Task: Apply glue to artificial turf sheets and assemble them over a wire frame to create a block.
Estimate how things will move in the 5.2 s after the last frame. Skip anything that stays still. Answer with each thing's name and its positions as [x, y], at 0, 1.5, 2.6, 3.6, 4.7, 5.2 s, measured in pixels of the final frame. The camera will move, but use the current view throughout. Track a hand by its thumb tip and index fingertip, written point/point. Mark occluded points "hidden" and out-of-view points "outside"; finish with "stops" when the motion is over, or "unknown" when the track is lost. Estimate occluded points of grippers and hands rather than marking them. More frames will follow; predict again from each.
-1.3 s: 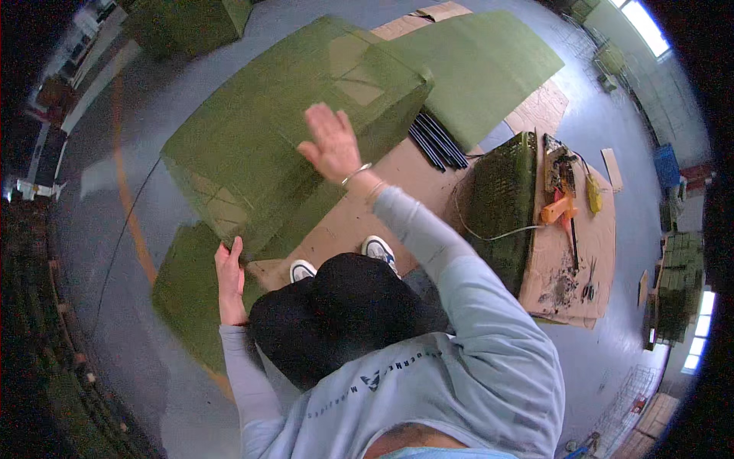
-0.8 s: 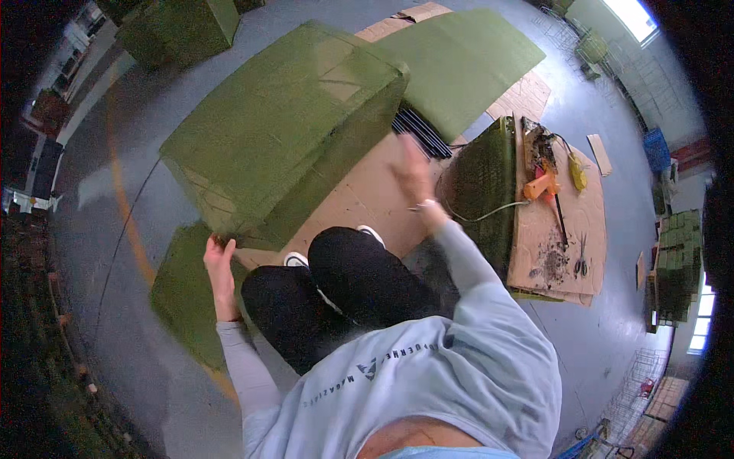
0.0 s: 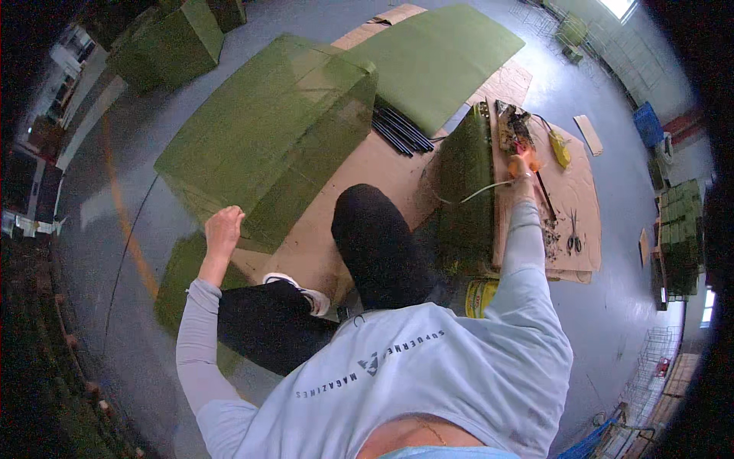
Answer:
orange hot glue gun: [524, 158] [306, 230] [291, 229] [301, 224] [304, 221] [308, 218]
green turf sheet covering a wire frame: [262, 129] [261, 133] [256, 148] stops
left hand: [244, 213]/[235, 219] [230, 206]/[230, 205] [231, 202]/[232, 202] stops
right hand: [514, 153]/[511, 160] [306, 249]/[302, 242] [294, 248]/[291, 243] [299, 240]/[297, 236] [302, 236]/[298, 233] [307, 232]/[305, 228]

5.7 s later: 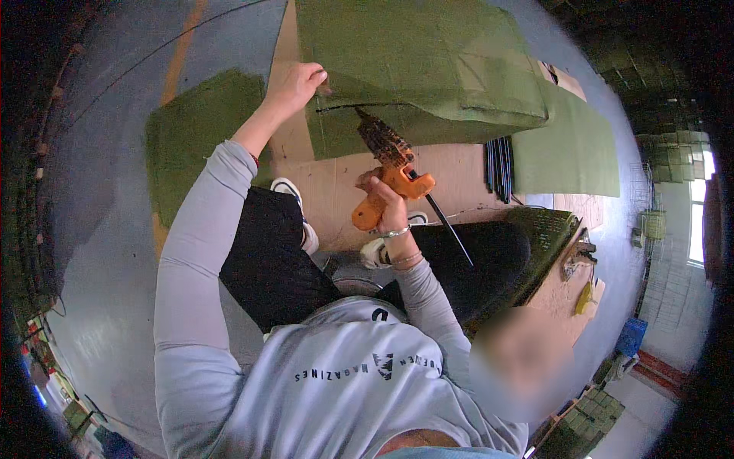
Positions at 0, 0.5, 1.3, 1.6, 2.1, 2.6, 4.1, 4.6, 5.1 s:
orange hot glue gun: [393, 171] [390, 171] [412, 171] [420, 171] [434, 171] [451, 170] [465, 170] [455, 166] [439, 167]
left hand: [327, 74]/[320, 72] [325, 73]/[316, 74] [322, 67]/[316, 72] [322, 67]/[315, 67] [324, 66]/[316, 67] [331, 55]/[321, 54] [333, 36]/[322, 43] stops
right hand: [374, 182]/[374, 177] [369, 180]/[367, 174] [390, 176]/[390, 173] [398, 175]/[398, 172] [414, 171]/[411, 168] [432, 169]/[431, 170] [447, 163]/[443, 166] [435, 168]/[432, 165] [418, 171]/[417, 166]

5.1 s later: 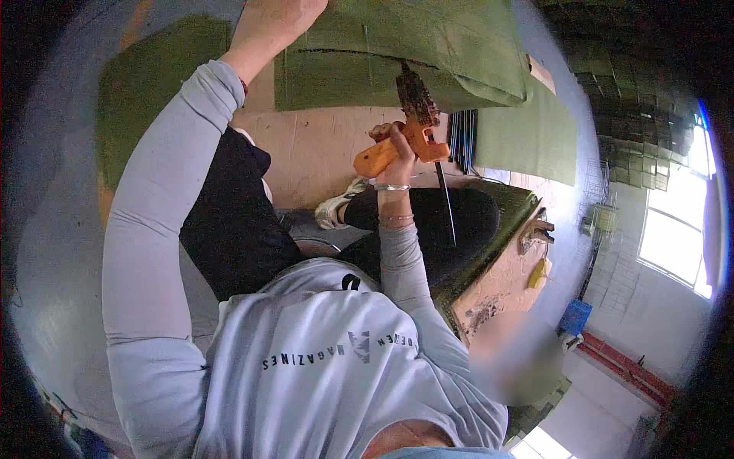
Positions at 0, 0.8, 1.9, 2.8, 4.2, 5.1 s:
orange hot glue gun: [416, 129] [394, 127] [361, 121] [348, 122] [526, 259] [528, 255]
green turf sheet covering a wire frame: [419, 26] [418, 27] [419, 29] [420, 28] [445, 33] [431, 12]
right hand: [394, 130]/[392, 125] [371, 130]/[370, 127] [336, 132]/[337, 127] [322, 133]/[321, 131] [523, 243]/[516, 240] [403, 73]/[418, 86]

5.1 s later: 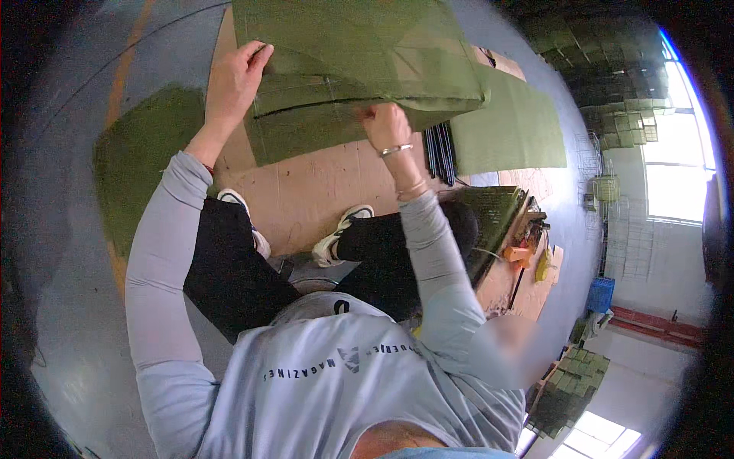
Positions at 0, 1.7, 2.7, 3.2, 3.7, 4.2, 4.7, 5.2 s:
green turf sheet covering a wire frame: [361, 46] [359, 50] [342, 56] [347, 62] [332, 56] [310, 48] [300, 52] [298, 59]
left hand: [270, 49]/[263, 50] [261, 95]/[257, 92] [242, 126]/[240, 119] [209, 134]/[211, 124] [200, 123]/[204, 120] [215, 109]/[225, 108] [233, 107]/[232, 105] [233, 111]/[240, 106]
right hand: [354, 110]/[372, 118] [341, 186]/[346, 183] [479, 98]/[469, 99] [495, 129]/[494, 128] [230, 158]/[227, 138] [235, 131]/[232, 125] [233, 129]/[228, 128] [235, 148]/[224, 140]

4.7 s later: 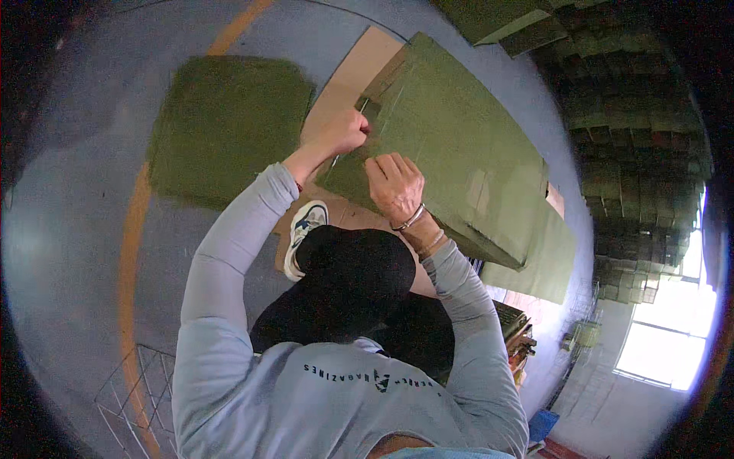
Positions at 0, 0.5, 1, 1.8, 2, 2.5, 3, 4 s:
left hand: [365, 141]/[363, 137] [360, 141]/[365, 140] [363, 133]/[363, 141] [354, 158]/[348, 169] [351, 160]/[341, 164] [349, 157]/[335, 160] [346, 156]/[335, 159] [339, 156]/[331, 158]
right hand: [373, 171]/[372, 167] [361, 185]/[358, 172] [353, 187]/[353, 177] [352, 184]/[353, 177] [351, 190]/[359, 190] [366, 172]/[360, 176] [358, 168]/[356, 171] [343, 166]/[346, 164]

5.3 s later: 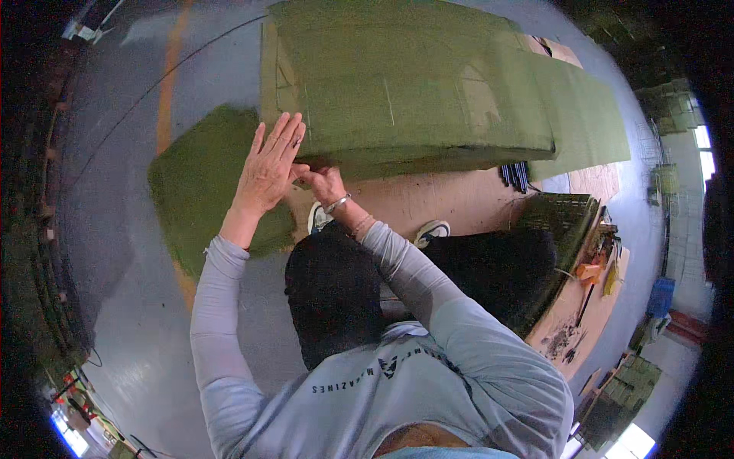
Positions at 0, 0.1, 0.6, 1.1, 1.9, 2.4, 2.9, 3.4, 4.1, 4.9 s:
left hand: [303, 167]/[302, 122] [306, 170]/[302, 122] [312, 174]/[303, 125] [312, 169]/[305, 123] [316, 161]/[302, 112] [348, 175]/[331, 113] [349, 174]/[333, 112] [359, 174]/[346, 116] [361, 177]/[349, 116] [370, 179]/[351, 117]
right hand: [293, 173]/[291, 172] [293, 173]/[288, 167] [305, 173]/[304, 173] [312, 166]/[312, 164] [304, 166]/[303, 168] [322, 177]/[319, 179] [324, 163]/[320, 159] [339, 169]/[336, 159] [338, 159]/[335, 156] [352, 155]/[352, 163]

